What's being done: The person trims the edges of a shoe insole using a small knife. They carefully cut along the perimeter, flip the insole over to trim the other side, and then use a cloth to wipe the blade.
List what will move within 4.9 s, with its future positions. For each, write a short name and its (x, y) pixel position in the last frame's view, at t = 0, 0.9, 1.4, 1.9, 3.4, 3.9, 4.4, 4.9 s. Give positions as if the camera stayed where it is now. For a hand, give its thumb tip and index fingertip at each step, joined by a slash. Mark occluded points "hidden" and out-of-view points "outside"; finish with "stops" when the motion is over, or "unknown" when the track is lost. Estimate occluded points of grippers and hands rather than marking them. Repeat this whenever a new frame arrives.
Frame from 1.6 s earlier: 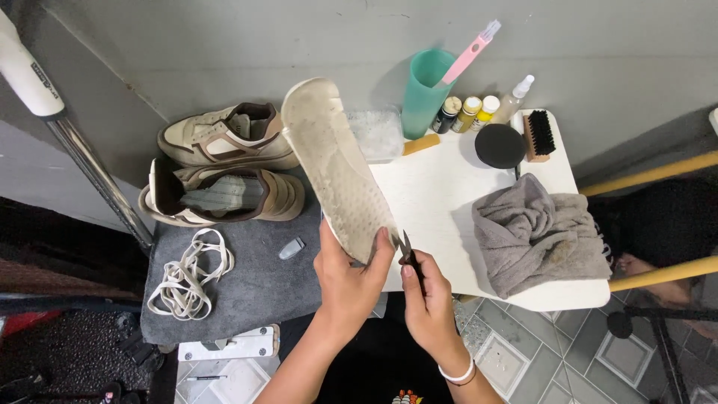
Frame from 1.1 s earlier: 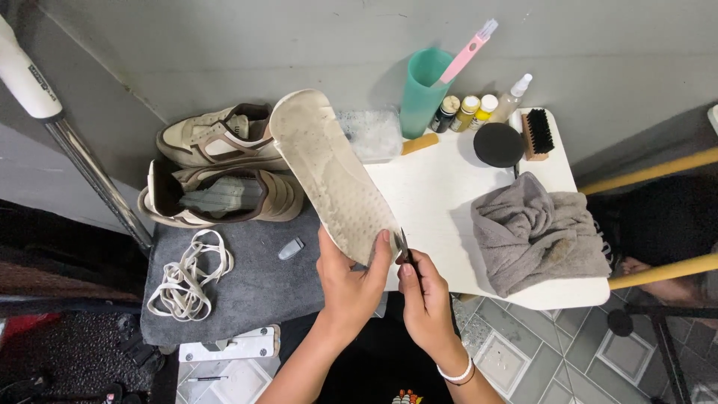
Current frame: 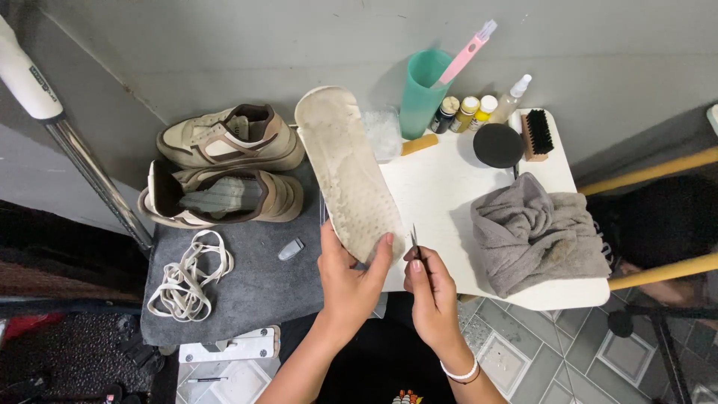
dirty off-white shoe insole: (349, 177) (323, 177) (301, 196) (311, 222) (363, 212) (372, 263) (365, 275) (364, 283)
small black thread snips: (416, 250) (442, 223) (439, 221) (451, 206) (437, 250) (477, 256) (427, 288) (417, 285)
left hand: (389, 241)/(353, 218) (345, 235)/(324, 209) (329, 257)/(309, 234) (336, 282)/(315, 256) (337, 263)/(330, 244) (327, 253)/(335, 259) (378, 268)/(374, 259) (379, 276)/(375, 289)
right hand: (416, 262)/(400, 263) (438, 228)/(425, 230) (435, 229)/(421, 228) (448, 219)/(435, 211) (439, 262)/(424, 260) (466, 255)/(469, 229) (411, 290)/(410, 278) (420, 298)/(426, 280)

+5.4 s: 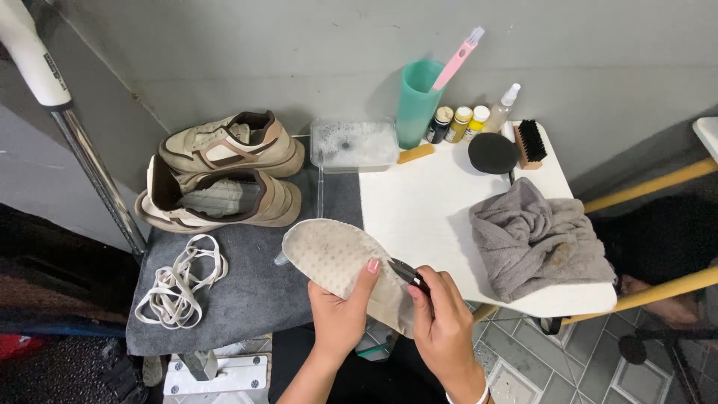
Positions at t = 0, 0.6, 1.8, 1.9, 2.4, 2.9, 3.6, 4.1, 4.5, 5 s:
left hand: (374, 264)/(369, 281) (375, 263)/(366, 287) (375, 263)/(374, 264) (379, 265)/(377, 271) (375, 264)/(373, 265) (380, 267)/(376, 259) (379, 264)/(375, 257) (379, 264)/(378, 259) stops

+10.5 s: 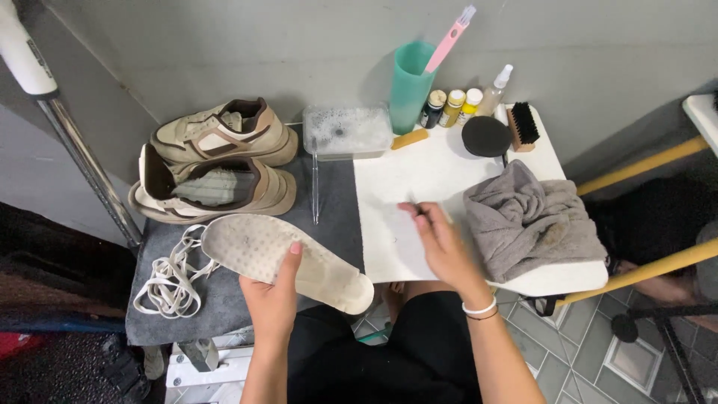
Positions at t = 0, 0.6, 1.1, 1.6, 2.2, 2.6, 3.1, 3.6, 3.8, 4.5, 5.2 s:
dirty off-white shoe insole: (289, 260) (297, 287) (305, 278) (321, 266) (321, 260) (337, 233) (346, 223) (355, 226) (357, 225) (376, 228) (379, 263)
small black thread snips: (418, 210) (388, 246) (409, 260) (435, 273) (437, 262) (397, 345) (423, 309) (419, 295) (415, 288) (394, 322) (432, 283)
left hand: (296, 245)/(294, 250) (305, 272)/(303, 271) (306, 270)/(295, 248) (322, 262)/(316, 303) (337, 259)/(333, 236) (311, 243)/(350, 224) (365, 274)/(372, 253) (371, 277)/(379, 263) (372, 276)/(378, 255) (362, 227)/(353, 195) (358, 242)/(344, 207)
right hand: (417, 218)/(406, 212) (393, 253)/(387, 261) (411, 261)/(397, 262) (409, 282)/(408, 294) (411, 271)/(409, 283) (390, 307)/(389, 295) (400, 295)/(406, 281) (401, 288)/(398, 274) (400, 288)/(398, 282) (387, 303)/(389, 302) (407, 270)/(403, 279)

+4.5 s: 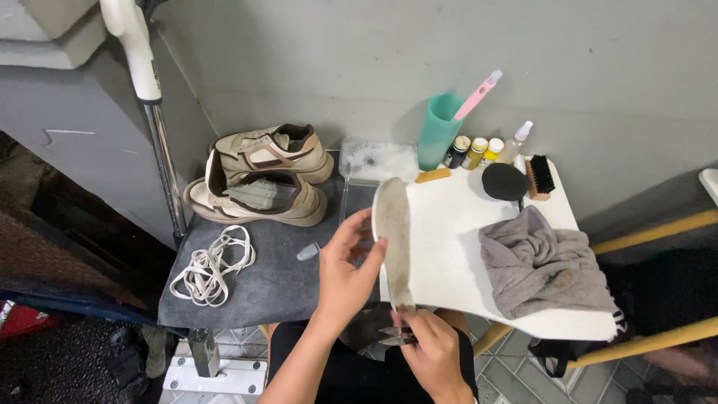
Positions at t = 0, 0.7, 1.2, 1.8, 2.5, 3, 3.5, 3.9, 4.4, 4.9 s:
dirty off-white shoe insole: (394, 245) (394, 276) (380, 305) (376, 318) (367, 327) stops
small black thread snips: (401, 336) (440, 302) (426, 278) (423, 263) (416, 268) stops
left hand: (382, 240)/(378, 211) (378, 253)/(369, 222) (382, 255)/(377, 248) (386, 266)/(383, 255) (384, 273)/(382, 272) (385, 274)/(385, 272) (387, 276)/(389, 266) stops
right hand: (396, 317)/(398, 316) (418, 286)/(413, 295) (422, 289)/(418, 265) (428, 272)/(429, 253) (427, 275)/(421, 258) (425, 278)/(420, 262) stops

